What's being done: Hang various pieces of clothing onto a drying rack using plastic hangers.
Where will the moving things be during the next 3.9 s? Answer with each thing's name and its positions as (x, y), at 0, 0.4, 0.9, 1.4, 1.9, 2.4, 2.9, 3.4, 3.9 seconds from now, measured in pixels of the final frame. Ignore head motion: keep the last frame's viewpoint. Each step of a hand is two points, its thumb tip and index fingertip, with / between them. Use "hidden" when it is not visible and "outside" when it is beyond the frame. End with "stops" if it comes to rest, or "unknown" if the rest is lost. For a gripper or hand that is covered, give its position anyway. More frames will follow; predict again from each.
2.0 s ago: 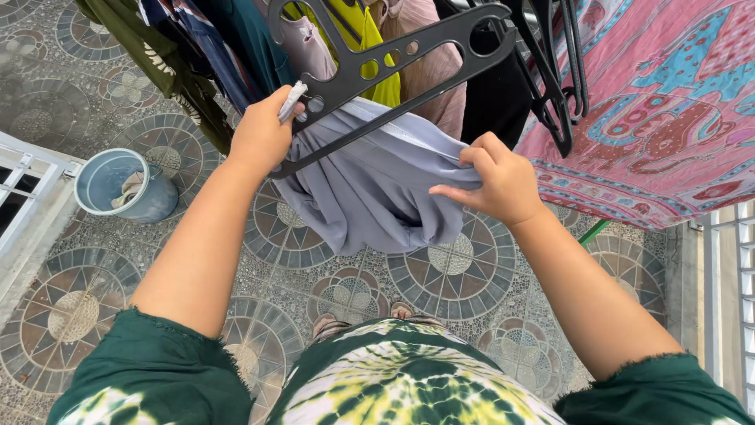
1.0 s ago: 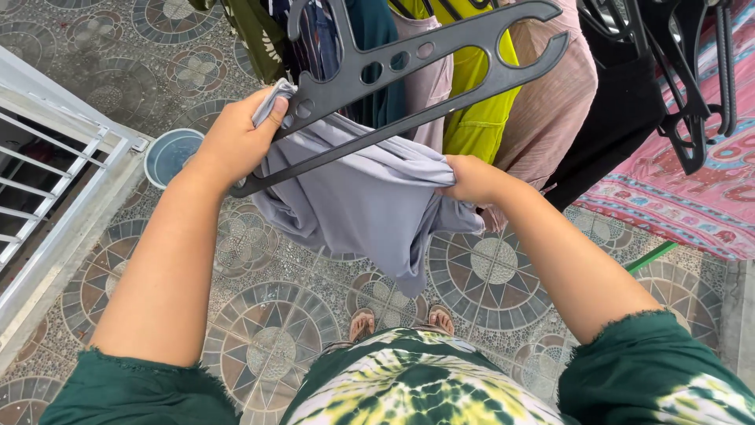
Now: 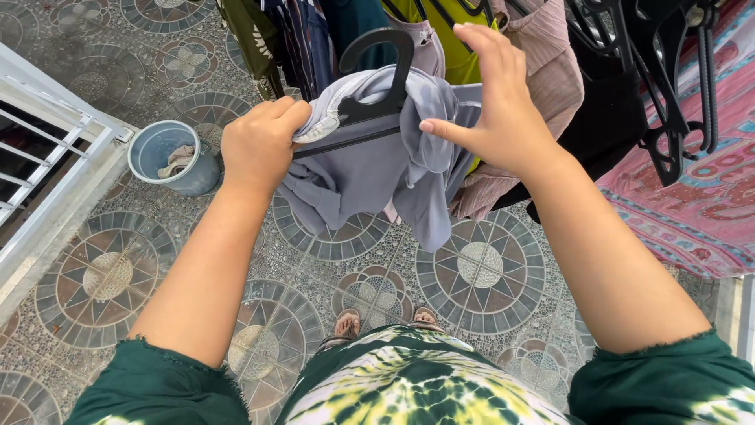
lavender hooded jacket: (383, 159) (384, 177) (385, 183) (384, 175) (363, 177) (381, 196) (414, 164) (510, 221) (719, 290)
wide black plastic hanger: (377, 109) (393, 135) (399, 107) (404, 132) (401, 164) (383, 127) (448, 110) (612, 201) outside
left hand: (297, 128)/(299, 119) (273, 180)/(259, 158) (321, 173)/(309, 165) (324, 159)/(305, 149) (328, 176)/(311, 172) (312, 145)/(306, 141) (375, 133)/(368, 123) (493, 184)/(510, 150) (701, 60)/outside
right hand: (425, 126)/(461, 31) (433, 137)/(422, 108) (427, 126)/(433, 102) (467, 118)/(465, 92) (406, 64)/(408, 55) (442, 169)/(459, 146) (455, 184)/(510, 115) (593, 214)/(589, 195) outside

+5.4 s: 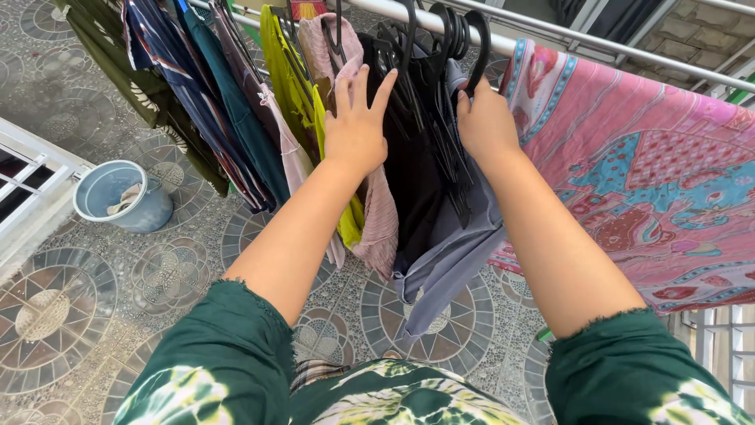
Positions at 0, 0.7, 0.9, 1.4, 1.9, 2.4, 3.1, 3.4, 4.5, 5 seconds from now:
lavender hooded jacket: (460, 242) (370, 151) stops
wide black plastic hanger: (472, 73) (482, 94) (482, 94) (482, 94) (482, 94) (482, 94) (482, 94) (482, 94) hidden hidden
black top: (413, 177) (413, 177) (413, 177) (413, 177) (382, 141) (393, 140) (309, 156) (421, 168) stops
dusty pink collared shirt: (366, 177) (310, 123) (280, 113) (186, 75) (168, 46) (168, 46) (238, 98) (256, 98) stops
lime green top: (307, 124) (288, 129) (270, 126) (195, 119) (225, 90) stops
pale lilac top: (289, 148) (280, 171) (273, 170) (207, 141) (228, 100) stops
dark teal garment: (242, 118) (222, 110) (211, 100) (168, 107) (203, 91) stops
bunch of black plastic hangers: (439, 118) (439, 118) (439, 118) (439, 118) (439, 118) (439, 118) (454, 97) (421, 110) (455, 127) (455, 127)
left hand: (377, 142)/(392, 74) (312, 113)/(306, 79) (290, 109)/(281, 69) (221, 84)/(208, 40) (305, 123)/(310, 70) (313, 114)/(310, 60) (300, 73)/(297, 38) (400, 127)/(390, 88) (105, 232)/(79, 211) outside
right hand: (462, 92)/(469, 84) (339, 121)/(334, 66) (303, 109)/(290, 53) (249, 100)/(227, 37) (387, 127)/(429, 96) (373, 118)/(411, 77) (459, 142)/(486, 108) (420, 135)/(443, 90) (181, 211)/(150, 191) (32, 221)/(4, 194)

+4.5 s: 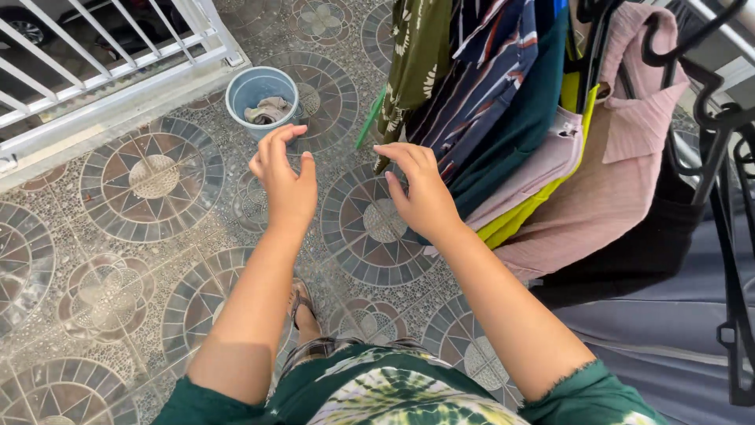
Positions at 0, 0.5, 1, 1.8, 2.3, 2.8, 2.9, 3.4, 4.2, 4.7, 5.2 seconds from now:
beige knit top with yellow trim: (269, 110) (269, 110) (269, 110) (272, 105) (267, 82) (239, 62) (230, 45) (176, 63) (309, 173) (394, 225) (388, 237)
left hand: (308, 159)/(302, 132) (147, 113)/(127, 77) (143, 59)/(134, 30) (238, 89)/(238, 71) (241, 78)/(246, 92) (215, 46)/(223, 42) (209, 48)/(218, 40) (119, 27)/(132, 14) (241, 133)/(237, 117) (346, 167)/(356, 149) (341, 176)/(357, 134)
right hand: (388, 178)/(378, 149) (241, 108)/(234, 73) (233, 55)/(232, 32) (278, 117)/(285, 108) (267, 91)/(285, 92) (260, 85)/(265, 89) (245, 70)/(262, 50) (222, 117)/(242, 84) (385, 180)/(391, 174) (491, 233)/(492, 218) (481, 266)/(513, 262)

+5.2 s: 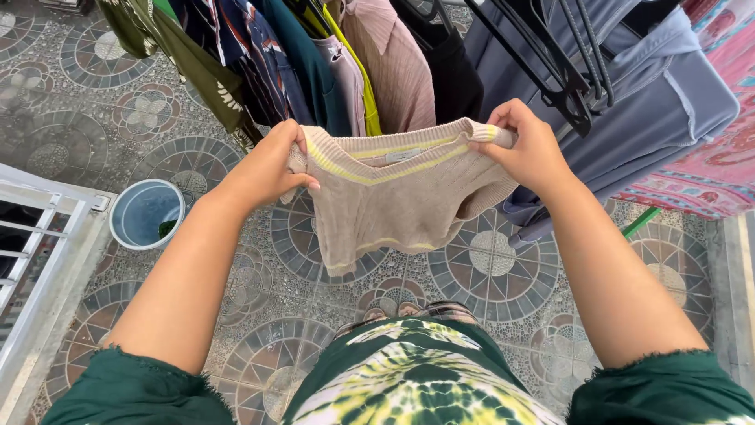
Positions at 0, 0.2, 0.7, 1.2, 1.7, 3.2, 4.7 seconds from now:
beige knit top with yellow trim: (395, 195) (396, 188) (414, 182) (461, 181) (465, 169) (446, 209) (438, 207)
slim black plastic hanger: hidden hidden hidden (483, 3) (514, 6) (573, 86) (498, 108)
left hand: (318, 188)/(300, 147) (309, 177)/(296, 146) (304, 161)/(308, 160) (351, 195)/(360, 165) (354, 194)/(355, 185) (385, 176)/(366, 176) (386, 194)/(411, 139)
right hand: (473, 152)/(490, 129) (502, 136)/(498, 124) (487, 131)/(493, 121) (502, 50)/(516, 36) (537, 58)/(546, 51) (551, 154)/(553, 150) (485, 173)/(495, 169)

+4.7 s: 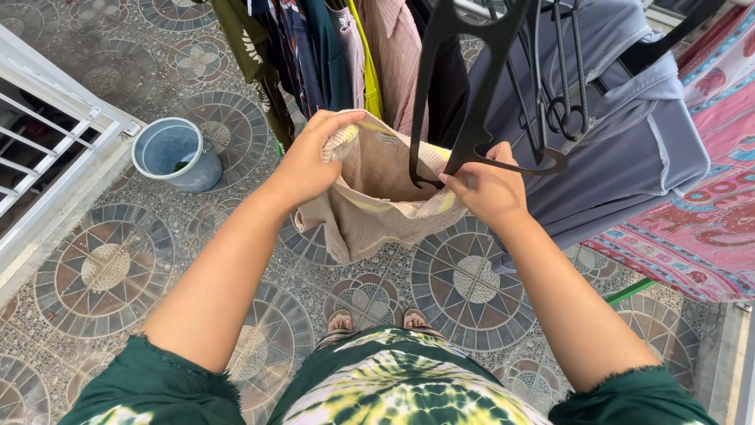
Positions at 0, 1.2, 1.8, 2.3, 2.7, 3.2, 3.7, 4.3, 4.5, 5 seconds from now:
beige knit top with yellow trim: (383, 195) (377, 198) (399, 197) (385, 203) (365, 192) (319, 186) (332, 196) (517, 249) (542, 223) (509, 162)
slim black plastic hanger: (472, 118) (395, 152) (402, 152) (387, 161) (370, 141) (350, 140) (364, 157) (521, 159) (527, 144) (532, 102)
black top: (448, 83) (448, 83) (448, 83) (448, 83) (448, 83) (448, 83) (448, 83) (448, 83) (427, 81) (398, 53)
dusty pink collared shirt: (395, 65) (395, 65) (395, 65) (395, 65) (395, 65) (395, 65) (395, 65) (395, 65) (395, 65) (387, 44)
left hand: (330, 164)/(364, 117) (289, 155)/(330, 131) (338, 156)/(345, 151) (315, 163)/(333, 158) (303, 151)/(315, 144) (290, 138)/(300, 134) (320, 143)/(330, 141) (455, 95)/(461, 81) (450, 91)/(439, 75) (383, 105)/(390, 73)
right hand: (444, 178)/(457, 177) (449, 170)/(453, 163) (465, 176)/(471, 150) (463, 172)/(461, 163) (472, 149)/(484, 111) (447, 165)/(442, 135) (404, 203)/(412, 159) (544, 194)/(556, 182) (534, 180)/(543, 167) (533, 140)/(540, 130)

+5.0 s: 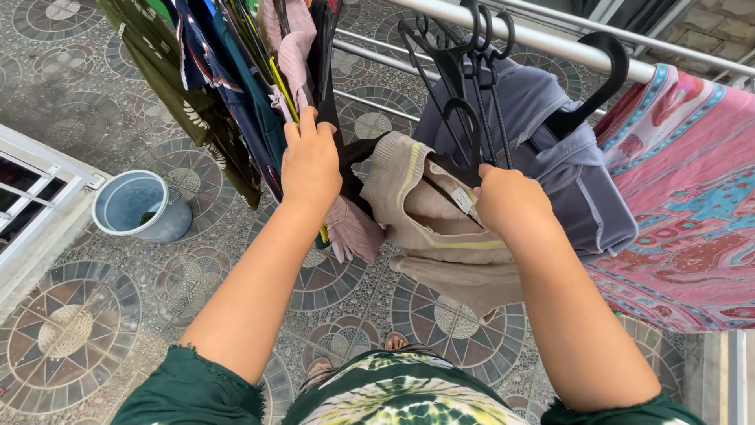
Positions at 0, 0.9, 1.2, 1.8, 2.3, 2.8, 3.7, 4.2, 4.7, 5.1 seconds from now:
beige knit top with yellow trim: (442, 224) (369, 141) (369, 141) (369, 141) hidden hidden hidden hidden hidden hidden
slim black plastic hanger: (460, 165) (356, 55) (356, 55) hidden hidden hidden hidden hidden hidden hidden
green tie-dye garment: (146, 217) (146, 217) (146, 217) (146, 217) (146, 217) (146, 217) (99, 193) outside outside outside
black top: (330, 118) (343, 137) (343, 137) (343, 137) hidden hidden hidden hidden hidden hidden
left hand: (325, 162)/(329, 131) (296, 153)/(299, 129) (196, 175)/(183, 146) outside outside (81, 210)/(70, 193) (110, 205)/(84, 202) outside outside outside
right hand: (474, 191)/(482, 180) (381, 117)/(392, 65) (281, 168)/(262, 125) (82, 220)/(66, 187) (59, 172)/(45, 150) (132, 191)/(120, 178) (126, 195)/(129, 195) (53, 149)/(35, 121) (105, 98)/(106, 78) (80, 229)/(112, 207)

